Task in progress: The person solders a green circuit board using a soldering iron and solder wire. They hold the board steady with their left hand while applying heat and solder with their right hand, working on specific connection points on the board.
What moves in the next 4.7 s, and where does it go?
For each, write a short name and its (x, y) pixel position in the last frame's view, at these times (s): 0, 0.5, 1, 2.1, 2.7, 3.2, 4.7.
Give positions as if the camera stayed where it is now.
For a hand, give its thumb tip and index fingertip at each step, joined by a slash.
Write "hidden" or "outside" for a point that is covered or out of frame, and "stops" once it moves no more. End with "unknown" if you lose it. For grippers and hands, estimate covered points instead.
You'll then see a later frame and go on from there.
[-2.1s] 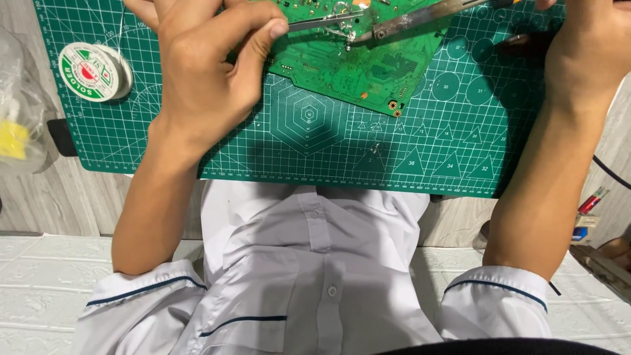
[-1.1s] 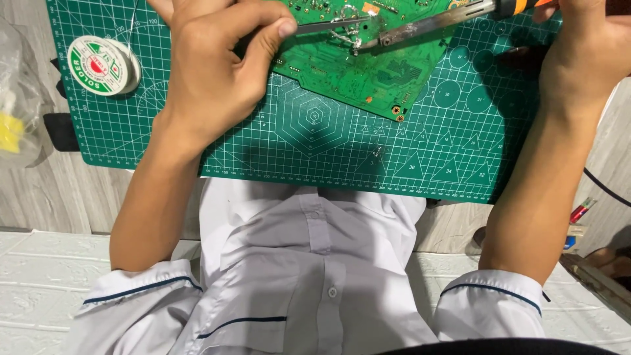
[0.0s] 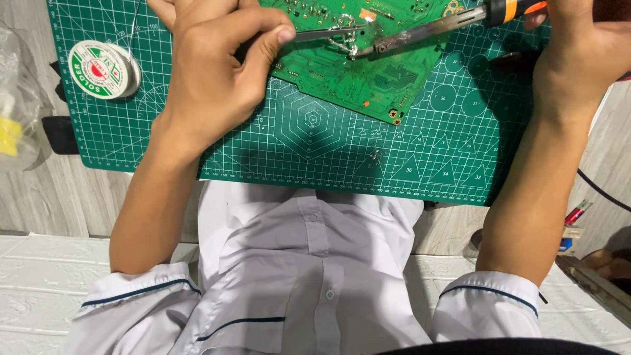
soldering iron with black and orange handle: (495, 11) (494, 12) (493, 14) (507, 10) (508, 14) (504, 11) (513, 10)
right hand: outside/(547, 13) outside/(545, 2) outside/(545, 17) outside/(561, 0) stops

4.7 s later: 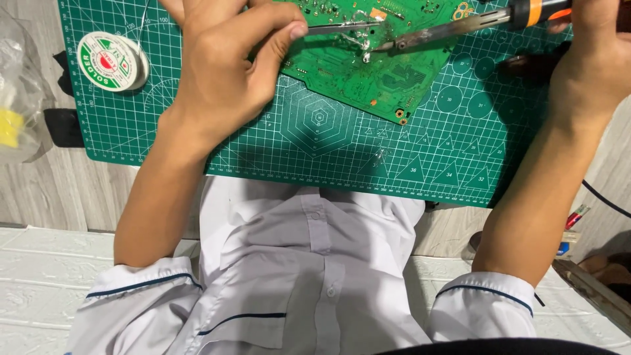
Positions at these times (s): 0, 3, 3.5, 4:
soldering iron with black and orange handle: (520, 13) hidden hidden (501, 22)
metal tweezers: (330, 29) (332, 33) (330, 35) (327, 42)
left hand: (297, 16)/(298, 29) (303, 20)/(301, 38) (304, 23)/(300, 43) (299, 26)/(302, 38)

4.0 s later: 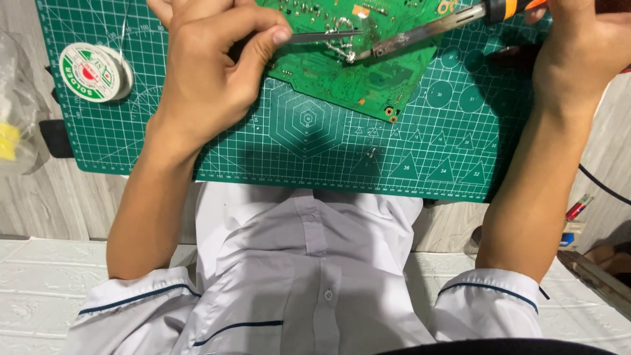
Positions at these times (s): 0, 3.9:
metal tweezers: (313, 37) (326, 67)
left hand: (283, 22)/(287, 35) (302, 57)/(290, 64)

